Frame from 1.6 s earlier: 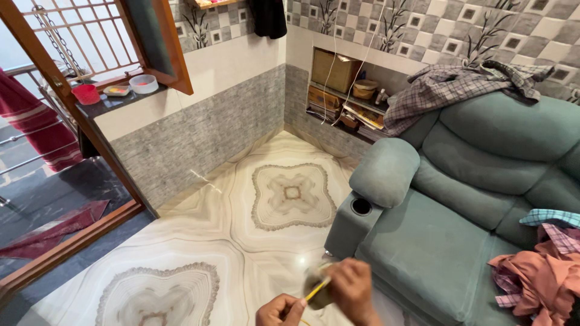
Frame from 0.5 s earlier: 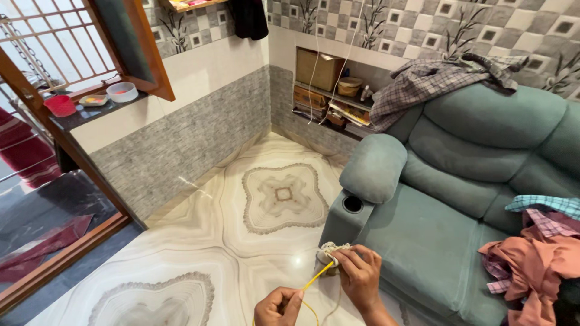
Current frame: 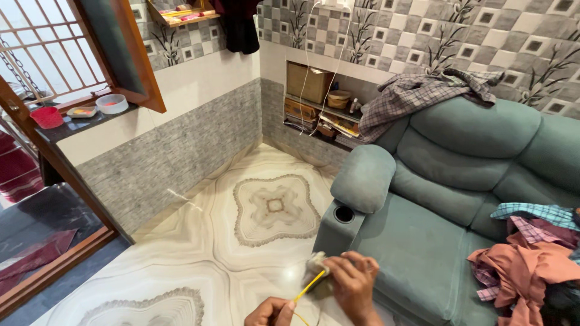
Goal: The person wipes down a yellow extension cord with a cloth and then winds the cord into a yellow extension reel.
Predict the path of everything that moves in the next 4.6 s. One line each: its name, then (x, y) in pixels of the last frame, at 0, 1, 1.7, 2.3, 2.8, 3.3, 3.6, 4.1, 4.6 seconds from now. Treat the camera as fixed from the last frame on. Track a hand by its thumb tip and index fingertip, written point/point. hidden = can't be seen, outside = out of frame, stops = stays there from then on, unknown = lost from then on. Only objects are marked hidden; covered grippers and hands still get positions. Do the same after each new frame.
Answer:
beige checked wiping cloth: (318, 273) (327, 268) (388, 241) (367, 259) (378, 266) (378, 266) (388, 270) (381, 262) (377, 262)
yellow extension cord: (308, 287) (330, 287) (368, 262) (366, 276) (375, 278) (371, 278) (374, 274) (368, 269) (369, 273)
left hand: (291, 303)/(290, 308) (328, 287)/(327, 291) (351, 279)/(350, 286) (360, 283)/(357, 291) (366, 290)/(363, 298) (361, 289)/(359, 299) (358, 291)/(355, 300) (352, 286)/(352, 293) (355, 286)/(353, 294)
right hand: (327, 275)/(323, 265) (334, 278)/(333, 265) (394, 249)/(394, 237) (379, 268)/(380, 254) (396, 269)/(393, 257) (390, 276)/(390, 260) (398, 271)/(396, 257) (392, 266)/(386, 251) (389, 268)/(386, 255)

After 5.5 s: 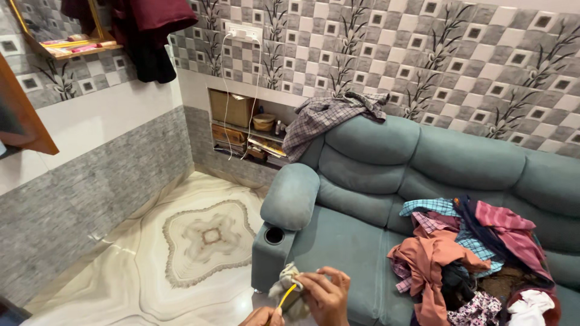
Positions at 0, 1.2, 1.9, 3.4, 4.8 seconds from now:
beige checked wiping cloth: (289, 288) (267, 301) (282, 283) (296, 282) (287, 285)
yellow extension cord: (285, 295) hidden (283, 300) (277, 297) (281, 309)
left hand: (278, 309)/(278, 318) (280, 308)/(272, 318) (272, 315)/(270, 324) (259, 319)/(260, 323) (268, 325)/(267, 321)
right hand: (299, 289)/(296, 278) (281, 306)/(280, 298) (292, 289)/(293, 280) (304, 287)/(302, 277) (297, 296)/(293, 286)

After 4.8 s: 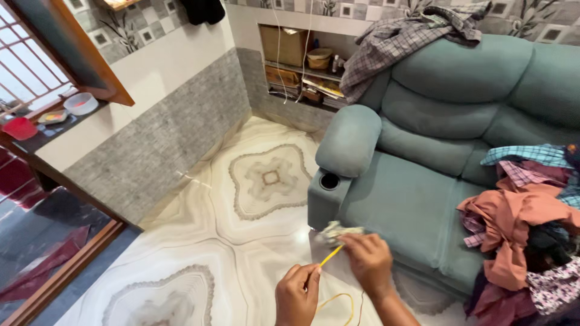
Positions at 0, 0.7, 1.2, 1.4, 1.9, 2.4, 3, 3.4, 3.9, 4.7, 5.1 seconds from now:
beige checked wiping cloth: (335, 235) (326, 257) (324, 263) (349, 241) (347, 243) (365, 246) (440, 245) (414, 313) outside hidden hidden
yellow extension cord: (329, 257) (331, 271) (324, 272) (332, 262) (329, 265) (329, 265) (305, 257) (311, 252) (324, 246) (298, 294) (334, 321)
yellow extension reel: hidden hidden hidden hidden hidden hidden outside outside outside (423, 301) (445, 323)
left hand: (315, 270)/(315, 266) (325, 270)/(323, 268) (321, 273)/(320, 272) (319, 277)/(317, 276) (315, 280)/(313, 278) (306, 283)/(304, 282) (287, 273)/(291, 269) (304, 268)/(309, 259) (317, 258)/(323, 251) (282, 218)/(289, 213) (380, 271)/(387, 263)
right hand: (346, 247)/(342, 237) (341, 261)/(332, 251) (342, 265)/(332, 255) (355, 249)/(350, 240) (352, 253)/(348, 244) (373, 254)/(365, 246) (487, 260)/(481, 245) (416, 306)/(417, 276) outside (467, 278)/(443, 260) (459, 275)/(419, 254)

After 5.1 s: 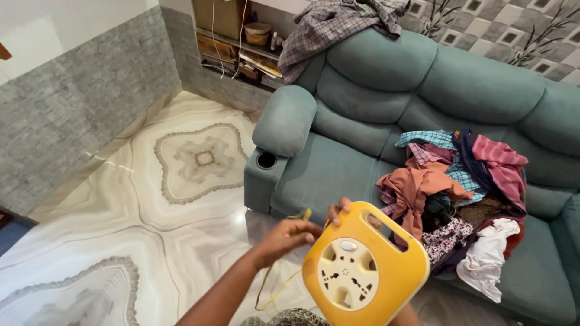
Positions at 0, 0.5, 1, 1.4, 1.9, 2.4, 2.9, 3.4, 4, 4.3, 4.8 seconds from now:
beige checked wiping cloth: hidden (368, 261) (367, 259) (365, 245) (359, 222) (329, 252) (329, 240) (343, 202) (310, 223) (304, 241) (338, 221)
yellow extension cord: (271, 285) (267, 284) (239, 239) (255, 256) (254, 266) (254, 271) (252, 262) (231, 267) (240, 267) (246, 268) (254, 275)
yellow extension reel: (364, 267) (310, 225) (327, 219) (311, 225) (298, 213) (296, 216) (284, 204) (283, 214) (287, 202) (289, 201) (274, 207)
left hand: (314, 235)/(320, 227) (285, 218)/(293, 214) (252, 195)/(261, 192) (288, 211)/(286, 210) (284, 206)/(277, 209) (287, 212)/(276, 217) (276, 214)/(264, 216) (266, 210)/(258, 213) (271, 205)/(263, 206) (281, 213)/(270, 211) (259, 206)/(253, 209)
right hand: (377, 227)/(347, 213) (367, 221)/(354, 209) (355, 231)/(353, 216) (338, 226)/(331, 213) (305, 233)/(308, 205) (301, 220)/(314, 207) (317, 213)/(320, 207) (315, 228)/(288, 234) (294, 226)/(294, 197) (293, 206)/(299, 197) (291, 233)/(292, 204)

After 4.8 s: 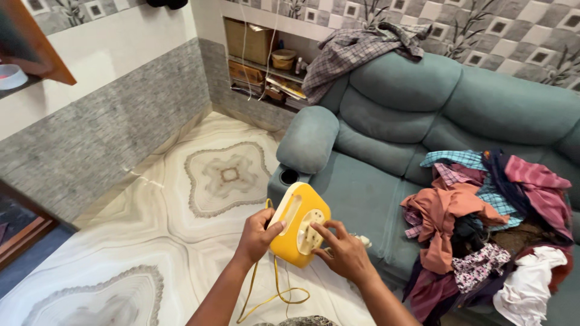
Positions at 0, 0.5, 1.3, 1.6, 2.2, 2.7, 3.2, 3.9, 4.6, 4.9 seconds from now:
beige checked wiping cloth: (362, 242) (356, 237) (331, 271) (379, 241) (361, 239) (320, 264) (375, 241) (368, 239) (322, 281) (326, 276)
yellow extension cord: (276, 292) (272, 288) (289, 297) (280, 300) (262, 315) (286, 219) (280, 296) (272, 294) (297, 223) (279, 291)
yellow extension reel: (299, 225) (303, 228) (307, 231) (306, 230) (306, 233) (314, 224) (311, 227) (311, 232) (317, 235) (311, 227)
left hand: (284, 223)/(278, 226) (296, 229)/(285, 229) (299, 237)/(288, 237) (290, 225)/(287, 228) (292, 229)/(290, 230) (303, 255)/(291, 244) (293, 231)/(291, 231) (294, 231)/(292, 231) (309, 256)/(300, 246) (299, 238)/(294, 237)
right hand: (314, 252)/(316, 223) (305, 250)/(313, 227) (328, 230)/(321, 245) (343, 247)/(334, 236) (318, 257)/(303, 241) (330, 221)/(323, 221) (334, 250)/(329, 223) (324, 253)/(309, 237) (330, 236)/(319, 239) (334, 249)/(345, 228)

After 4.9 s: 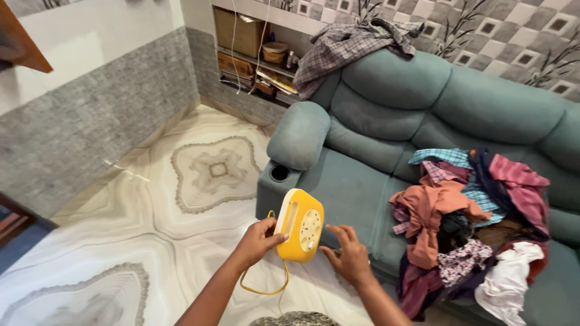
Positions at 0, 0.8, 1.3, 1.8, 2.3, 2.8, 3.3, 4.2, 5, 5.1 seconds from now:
beige checked wiping cloth: (314, 273) (325, 256) (366, 239) (357, 236) (328, 254) (339, 276) (349, 296) (326, 303) (276, 303) hidden
yellow extension cord: (266, 291) (267, 290) (257, 288) (250, 278) (274, 259) (294, 249) (295, 297) (316, 270) (257, 322) (254, 324)
yellow extension reel: (299, 225) (304, 232) (301, 233) (306, 245) (310, 231) (324, 231) (313, 260) (287, 280) outside outside
left hand: (287, 236)/(281, 235) (296, 255)/(294, 246) (280, 238)/(282, 233) (286, 243)/(289, 238) (294, 241)/(295, 233) (285, 234)/(289, 244) (295, 242)/(300, 221) (289, 288)/(277, 272) (265, 197)/(270, 194) (263, 194)/(268, 192)
right hand: (322, 247)/(333, 225) (317, 221)/(320, 232) (333, 246)/(317, 236) (328, 264)/(305, 270) (317, 253)/(314, 227) (332, 248)/(336, 222) (326, 266)/(317, 242) (300, 295)/(301, 250) (267, 321)/(248, 287) outside/(237, 300)

